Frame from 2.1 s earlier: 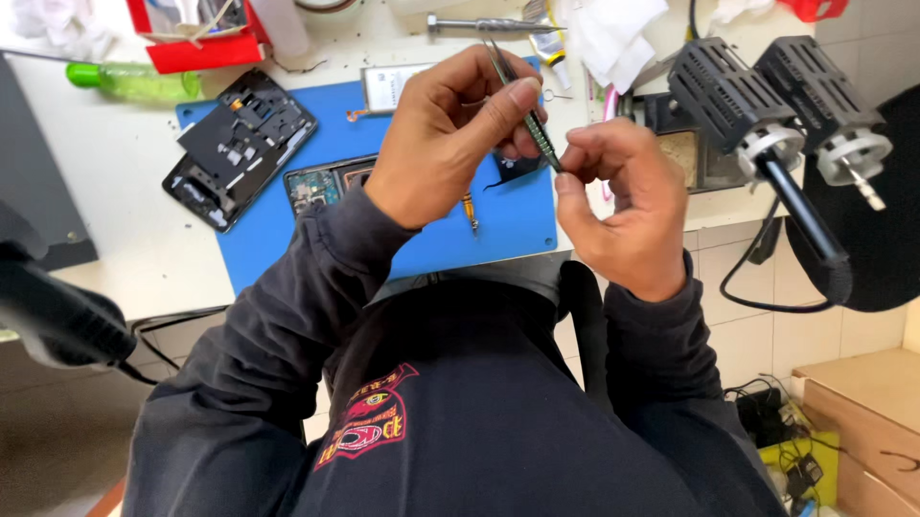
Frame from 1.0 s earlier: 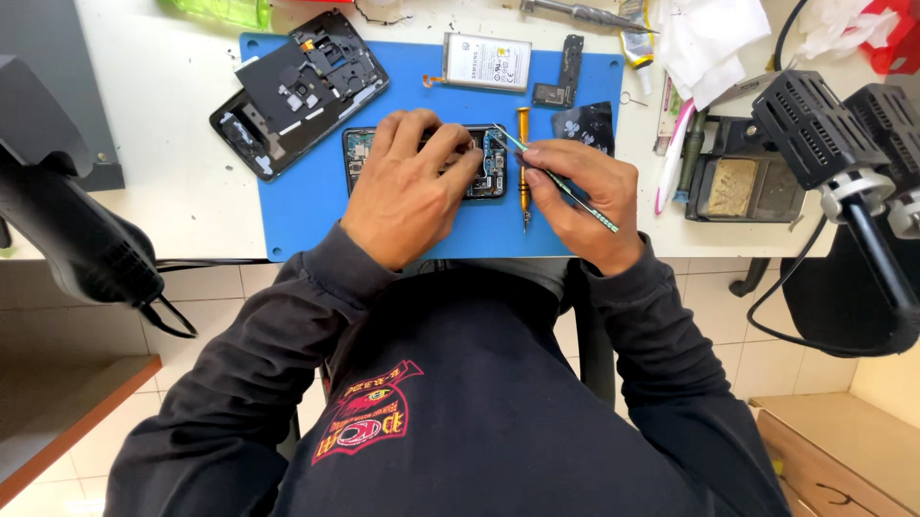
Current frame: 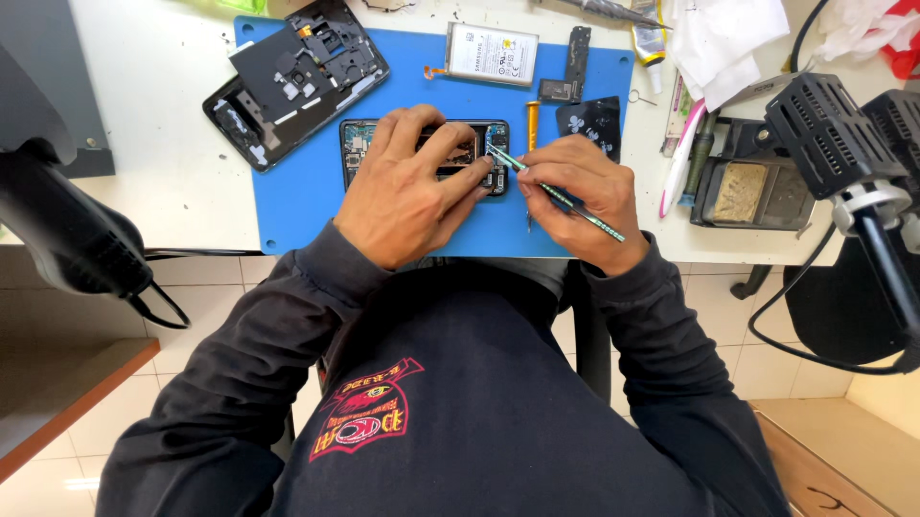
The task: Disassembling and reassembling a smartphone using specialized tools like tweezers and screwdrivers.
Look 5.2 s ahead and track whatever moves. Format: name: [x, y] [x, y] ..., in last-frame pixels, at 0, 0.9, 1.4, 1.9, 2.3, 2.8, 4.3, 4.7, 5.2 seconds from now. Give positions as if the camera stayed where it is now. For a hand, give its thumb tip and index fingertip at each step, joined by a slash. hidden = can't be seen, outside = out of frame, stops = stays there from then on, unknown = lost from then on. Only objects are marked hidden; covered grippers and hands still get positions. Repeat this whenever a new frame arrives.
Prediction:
green patterned metal tweezers: [561, 195] [535, 213] [531, 212] [536, 211] [536, 212] [547, 201] [540, 199] [536, 198] [546, 213]
left hand: [480, 182]/[483, 165] [486, 184]/[484, 162] [484, 186]/[482, 163] [485, 184]/[482, 162] [485, 186]/[481, 164] [484, 186]/[484, 161] [485, 188]/[483, 160] [481, 186]/[478, 162] [428, 185]/[459, 162]
right hand: [518, 178]/[522, 178] [509, 203]/[504, 192] [512, 205]/[497, 180] [508, 203]/[497, 172] [513, 200]/[492, 177] [516, 198]/[502, 169] [511, 184]/[494, 162] [512, 184]/[495, 162] [513, 204]/[502, 183]

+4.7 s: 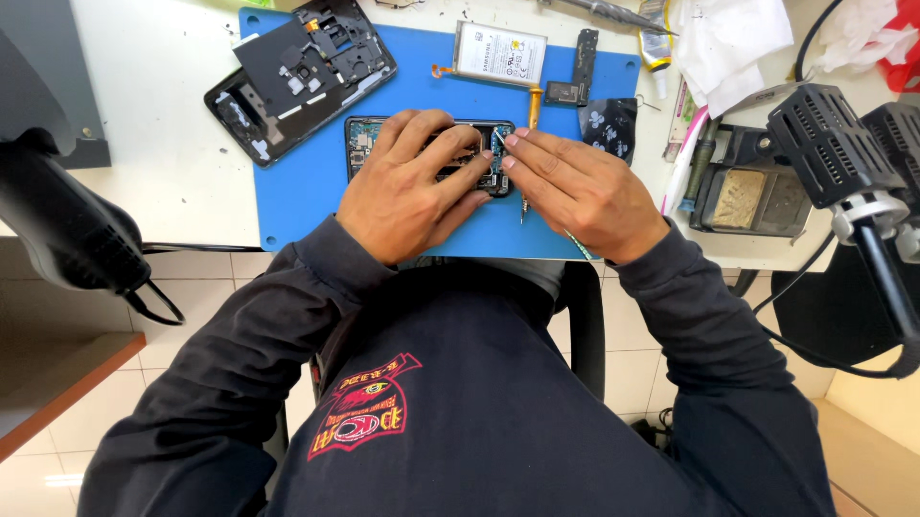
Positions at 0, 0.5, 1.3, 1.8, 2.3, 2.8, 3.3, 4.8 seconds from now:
green patterned metal tweezers: [543, 200] [554, 215] [534, 232] [531, 228] [526, 231] [527, 230] [540, 235] [539, 236]
left hand: [488, 186]/[486, 162] [435, 183]/[467, 161] [446, 181]/[452, 177] [446, 181]/[449, 179] [444, 183]/[453, 175] [445, 183]/[452, 174] [454, 188]/[457, 174] [460, 186]/[458, 178]
right hand: [520, 185]/[502, 162] [520, 205]/[511, 183] [501, 220]/[489, 204] [498, 225]/[484, 205] [490, 222]/[479, 203] [491, 226]/[482, 205] [505, 227]/[500, 205] [506, 227]/[496, 209]

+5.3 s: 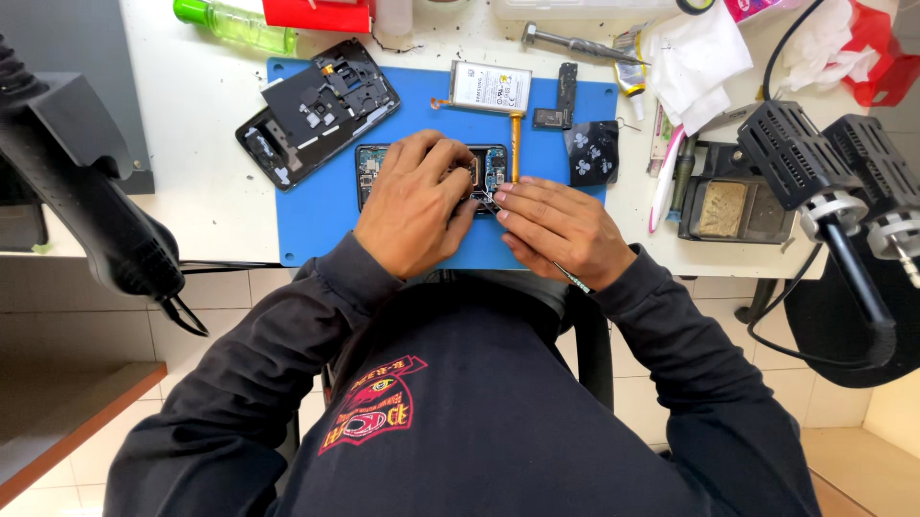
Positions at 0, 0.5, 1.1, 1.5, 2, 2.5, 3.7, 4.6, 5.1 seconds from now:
left hand: [473, 198]/[458, 196] [478, 185]/[464, 184] [477, 179]/[464, 180] [459, 170]/[447, 174] [456, 175]/[445, 176] [473, 191]/[462, 190] [459, 176]/[455, 178] [455, 172]/[446, 177] [443, 177]/[430, 173]

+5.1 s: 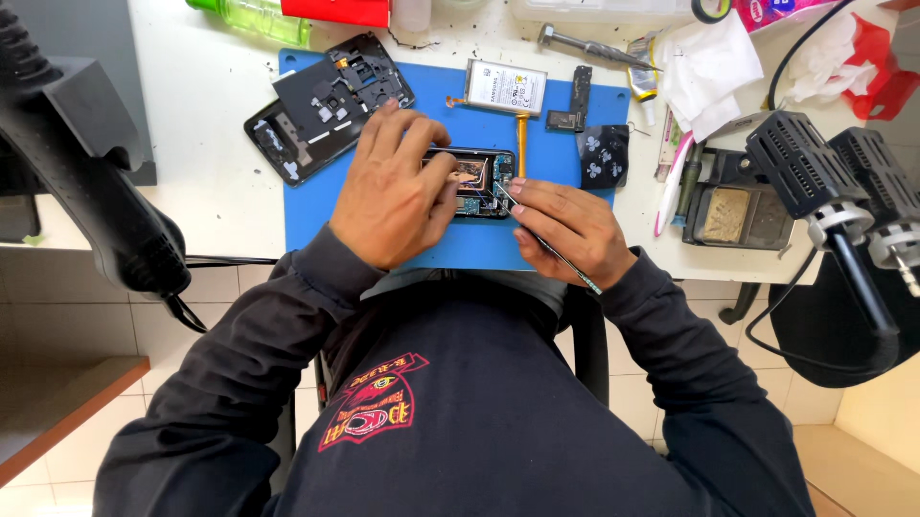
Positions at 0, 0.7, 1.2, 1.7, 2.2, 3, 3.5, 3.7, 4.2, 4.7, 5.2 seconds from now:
green patterned metal tweezers: [549, 241] [557, 239] [557, 238] [561, 227] [585, 186] [578, 181] [576, 185] [546, 197] [540, 212] [567, 219] [592, 201]
opened smartphone with exposed circuit board: [437, 182] [437, 182] [437, 182] [437, 182] [437, 182] [437, 182] [437, 182] [437, 182] [444, 191] [467, 187] [453, 141]
thin white antenna cable: [480, 171] [486, 164] [487, 160] [471, 155] [492, 127] [438, 76] stops
left hand: [455, 176]/[443, 172] [471, 153]/[462, 172] [465, 153]/[453, 178] [435, 145]/[438, 160] [466, 126]/[461, 130] [434, 105]/[429, 105] [409, 113]/[415, 81] [449, 211]/[431, 150] [448, 227]/[452, 139] [490, 243]/[470, 115] [473, 129]/[457, 8]
right hand: [515, 234]/[510, 211] [523, 225]/[518, 202] [524, 224]/[521, 201] [525, 217]/[523, 193] [556, 166]/[550, 140] [550, 160]/[543, 142] [545, 167]/[540, 146] [513, 197]/[505, 160] [499, 233]/[502, 188] [509, 247]/[553, 190] [538, 198]/[578, 147]

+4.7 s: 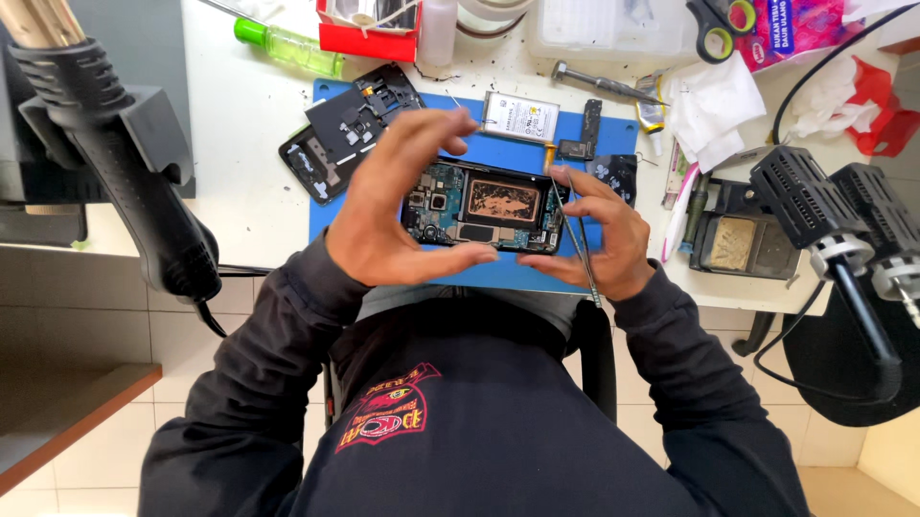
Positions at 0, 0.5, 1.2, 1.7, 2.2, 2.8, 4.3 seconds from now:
green patterned metal tweezers: [576, 240] [600, 223] [684, 196] [677, 191] [678, 186] [657, 178] [675, 161]
opened smartphone with exposed circuit board: [482, 207] [471, 164] [505, 185] [507, 186] [516, 194] [508, 199] [477, 177]
left hand: [502, 260]/[487, 141] [491, 153]/[479, 48] [522, 203]/[554, 125] [514, 203]/[558, 124] [526, 213]/[567, 128] [516, 227]/[555, 149] [510, 148]/[539, 105]
right hand: [520, 265]/[563, 211] [549, 219]/[588, 172] [608, 176]/[591, 163] [593, 175]/[581, 165] [586, 181]/[581, 176] [572, 187]/[564, 185] [586, 150]/[571, 138]

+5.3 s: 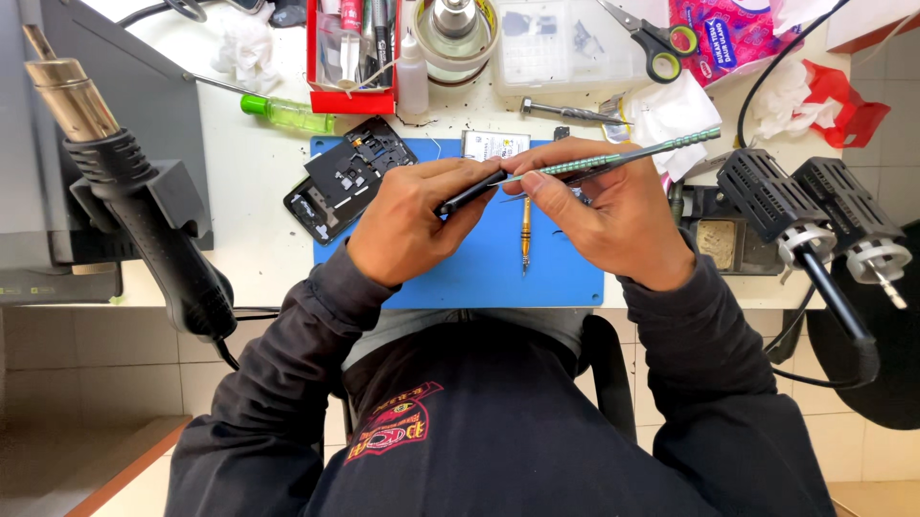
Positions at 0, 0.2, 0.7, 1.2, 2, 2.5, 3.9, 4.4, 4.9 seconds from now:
green patterned metal tweezers: [607, 159] [609, 158] [609, 156] [615, 140] [618, 143] [611, 169] [616, 173] [612, 177] [619, 148]
opened smartphone with exposed circuit board: [463, 205] [468, 205] [474, 211] [480, 207] [458, 222] [458, 220] [475, 205] [474, 206] [491, 198]
left hand: [488, 187]/[509, 173] [495, 190]/[513, 172] [500, 198]/[519, 176] [505, 199]/[527, 181] [499, 190]/[524, 173] [496, 180]/[521, 166] [495, 194]/[514, 173] [494, 197]/[512, 179] [504, 191]/[519, 178]
right hand: [522, 177]/[510, 174] [526, 178]/[515, 175] [528, 178]/[512, 182] [537, 172]/[526, 186] [536, 150]/[527, 158] [529, 157]/[525, 154] [534, 185]/[528, 179] [529, 189]/[521, 184] [536, 177]/[527, 177]

